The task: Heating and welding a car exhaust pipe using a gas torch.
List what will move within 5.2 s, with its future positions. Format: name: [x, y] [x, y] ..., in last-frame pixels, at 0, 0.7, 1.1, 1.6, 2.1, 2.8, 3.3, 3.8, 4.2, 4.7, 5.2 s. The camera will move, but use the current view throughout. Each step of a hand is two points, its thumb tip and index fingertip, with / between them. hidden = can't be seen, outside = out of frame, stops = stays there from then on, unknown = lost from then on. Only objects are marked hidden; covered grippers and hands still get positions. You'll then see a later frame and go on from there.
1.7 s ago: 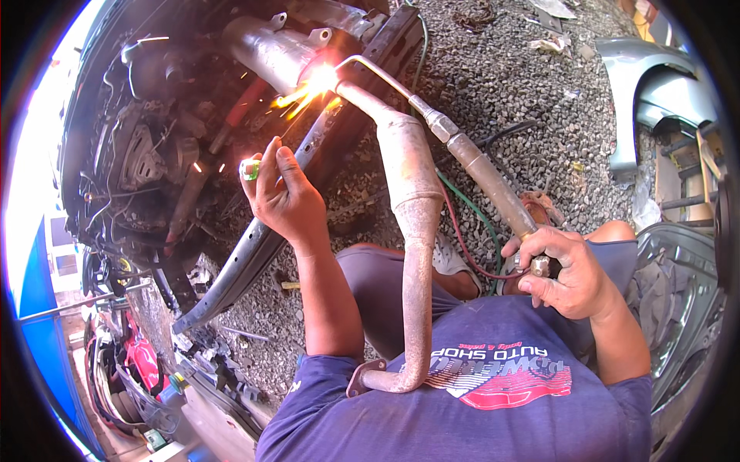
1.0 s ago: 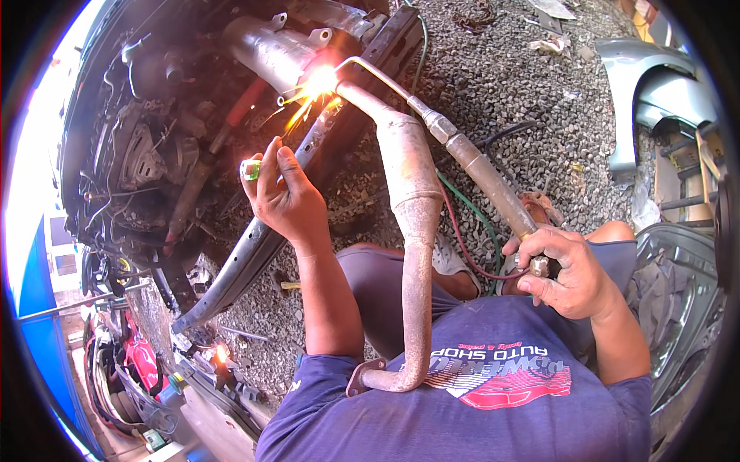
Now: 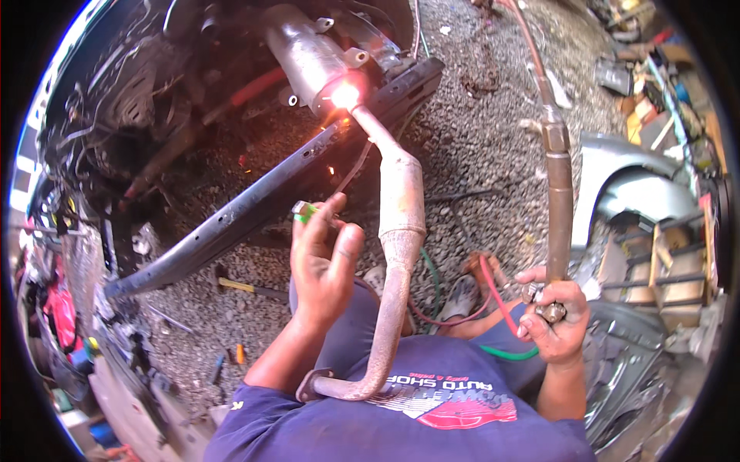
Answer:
gas welding torch: [558, 167] [488, 188] [473, 196] [462, 198] [458, 198] [457, 194] stops
green lighter: [304, 213] [369, 222] [372, 217] stops
left hand: [356, 230]/[340, 198] [413, 234]/[415, 220] [409, 229]/[419, 212] [404, 236]/[416, 211] [404, 236]/[417, 216] [404, 235]/[416, 215] [405, 234]/[415, 215] [407, 235]/[417, 215] [406, 234]/[417, 214] [408, 231]/[416, 214] [412, 230]/[416, 213]
right hand: [523, 318]/[541, 298] [500, 311]/[505, 294] [481, 306]/[486, 294] [471, 307]/[475, 296] stops

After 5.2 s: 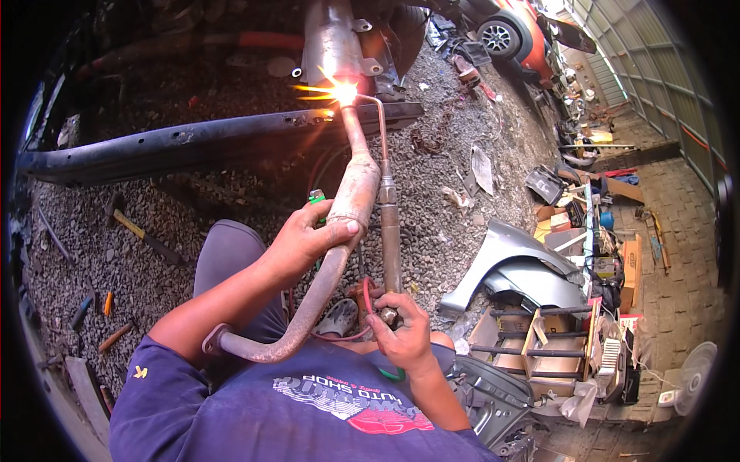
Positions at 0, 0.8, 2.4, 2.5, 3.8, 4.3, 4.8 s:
gas welding torch: [390, 215] [393, 211] [395, 210] [395, 210] [503, 254] [480, 239] [409, 207]
green lighter: [317, 199] [318, 199] [320, 198] [320, 198] hidden [277, 151] [279, 126]
thin filler wire: hidden hidden hidden hidden hidden [318, 135] [320, 110]
left hand: [354, 226]/[353, 217] [358, 227]/[357, 215] [362, 227]/[358, 215] [362, 226]/[358, 217] [368, 202]/[368, 219] [314, 164]/[315, 161] [305, 132]/[311, 127]
right hand: [369, 318]/[379, 304] [377, 317]/[385, 302] [382, 316]/[391, 300] [383, 316]/[391, 300] [457, 338]/[471, 322] [432, 338]/[449, 321] [408, 317]/[415, 298]

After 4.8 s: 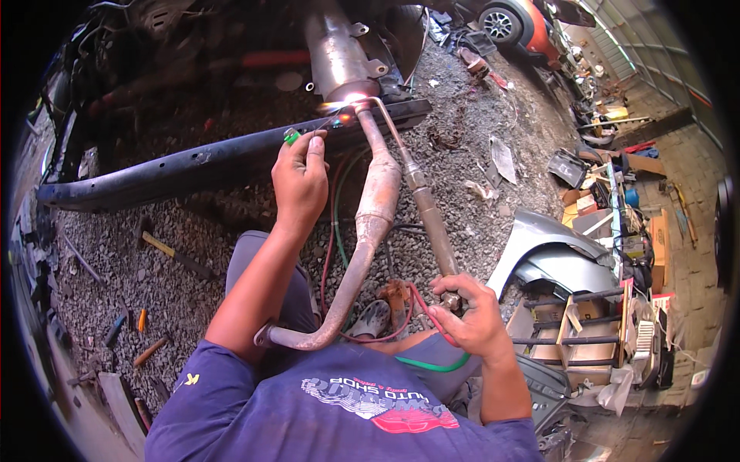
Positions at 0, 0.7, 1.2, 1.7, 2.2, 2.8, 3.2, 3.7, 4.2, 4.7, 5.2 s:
gas welding torch: [425, 201] [431, 193] [430, 191] [429, 191] [429, 191] [428, 190] [428, 190] [426, 189] [424, 190] [494, 197] [490, 215]
green lighter: [293, 137] [301, 130] [301, 130] [301, 129] [302, 128] [302, 129] [302, 130] [304, 130] [312, 134] [336, 161] [320, 178]
thin filler wire: [330, 118] [337, 118] [337, 120] [336, 119] [336, 119] [337, 119] [336, 119] [336, 119] [344, 125] [362, 150] [349, 170]
left hand: [317, 140]/[323, 135] [325, 135]/[328, 131] [326, 135]/[328, 132] [327, 134]/[329, 130] [327, 131]/[330, 126] [329, 133]/[330, 129] [329, 134]/[330, 131] [328, 134]/[330, 128] [341, 142]/[341, 137] [376, 188]/[360, 164] [371, 209]/[345, 178]
right hand: [434, 310]/[439, 291] [440, 303]/[444, 284] [440, 301]/[444, 284] [438, 301]/[444, 284] [438, 300]/[443, 284] [438, 301]/[442, 284] [437, 300]/[442, 284] [435, 301]/[441, 285] [433, 300]/[439, 285] [464, 324]/[478, 308] [459, 329]/[474, 313]

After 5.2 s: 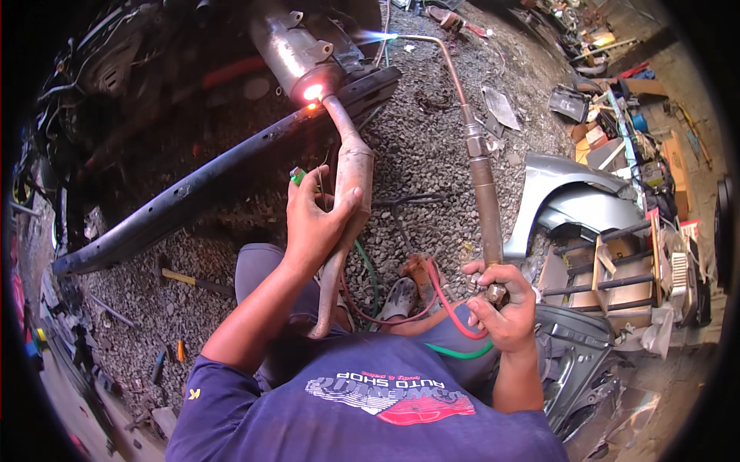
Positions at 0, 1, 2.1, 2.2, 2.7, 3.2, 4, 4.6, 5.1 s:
gas welding torch: [481, 171] [446, 184] [403, 180] [401, 180] [402, 179] [397, 181] [394, 181] [398, 178] [400, 177]
green lighter: [298, 177] [292, 179] [200, 105] [201, 103] [218, 86] [216, 84] [201, 99] [201, 104] [202, 106]
thin filler wire: [325, 161] [315, 158] [281, 86] [282, 83] [295, 77] [294, 76] [282, 82] stops
left hand: [356, 194]/[325, 169] [348, 220]/[311, 175] [230, 116]/[232, 103] [229, 115]/[232, 102] [249, 101]/[250, 89] [249, 92]/[243, 84] [236, 106]/[227, 98] [237, 110]/[228, 103] [241, 113]/[230, 105]
right hand: [472, 301]/[485, 282] [439, 300]/[447, 281] [421, 286]/[426, 267] [421, 287]/[425, 268] [421, 285]/[425, 266] [418, 286]/[423, 268] stops

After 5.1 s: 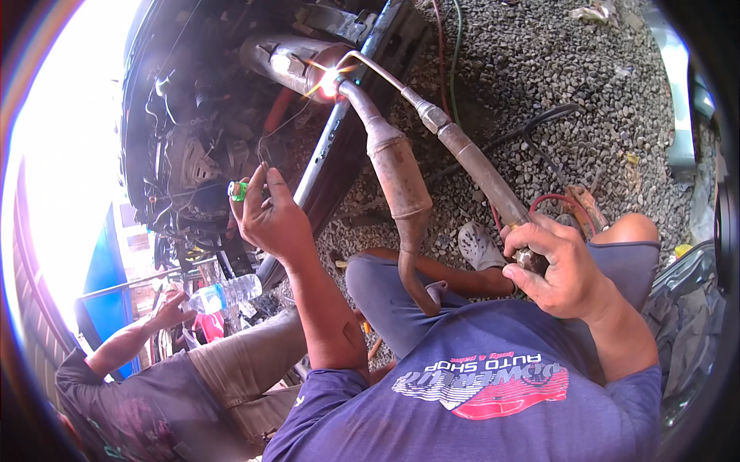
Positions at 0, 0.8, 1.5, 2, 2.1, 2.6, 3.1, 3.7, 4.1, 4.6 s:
gas welding torch: [453, 137] [453, 139] [452, 142] [458, 140] [465, 133] [484, 135] [518, 111] [518, 106] [526, 109] [530, 109]
exhaust pipe with muffler: [398, 172] [398, 172] [398, 172] [398, 172] [398, 172] [398, 172] [399, 176] [395, 175] [389, 181] [378, 187]
green lighter: [238, 191] [237, 192] [237, 193] [237, 208] [240, 214] [346, 215] [379, 210] [425, 204] [422, 206] [413, 209]
thin filler wire: [290, 118] [289, 118] [288, 120] [285, 141] [282, 151] [361, 192] [418, 193] [417, 189] [416, 185] [406, 189]
left hand: [271, 170]/[262, 168] [269, 171]/[261, 169] [269, 174]/[261, 170] [269, 195]/[265, 189] [267, 201]/[264, 197] [372, 215]/[373, 203] [422, 211]/[434, 201] [460, 223]/[455, 189] [454, 226]/[454, 190] [446, 229]/[448, 190]
right hand: [512, 269]/[513, 252] [511, 268]/[512, 251] [512, 271]/[513, 253] [515, 272]/[518, 253] [518, 273]/[521, 252] [526, 271]/[531, 254] [552, 266]/[558, 246] [562, 266]/[568, 246] [565, 271]/[570, 252] [566, 272]/[574, 253]

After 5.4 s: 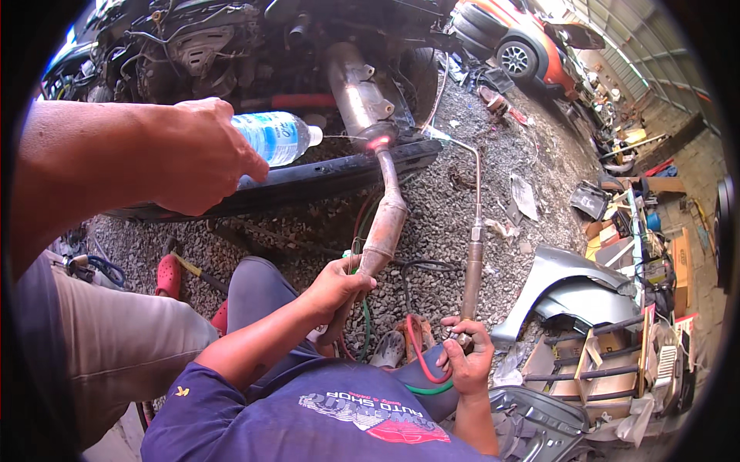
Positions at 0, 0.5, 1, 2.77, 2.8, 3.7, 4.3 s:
gas welding torch: [475, 254] [476, 253] [475, 254] [500, 257] [499, 257] [509, 266] [481, 331]
exhaust pipe with muffler: [385, 229] [386, 228] [388, 225] [400, 222] [401, 223] [423, 233] [411, 227]
thin filler wire: [356, 239] [356, 238] [357, 237] [363, 234] [363, 234] [347, 237] [340, 243]
left hand: [374, 283]/[376, 263] [374, 283]/[376, 264] [375, 281]/[377, 262] [386, 272]/[385, 262] [386, 272]/[384, 262] [361, 273]/[358, 265] [359, 286]/[351, 266]
right hand: [447, 341]/[456, 330] [447, 341]/[455, 330] [446, 341]/[455, 330] [462, 333]/[474, 322] [462, 333]/[474, 322] [490, 283]/[511, 264] [473, 325]/[474, 326]

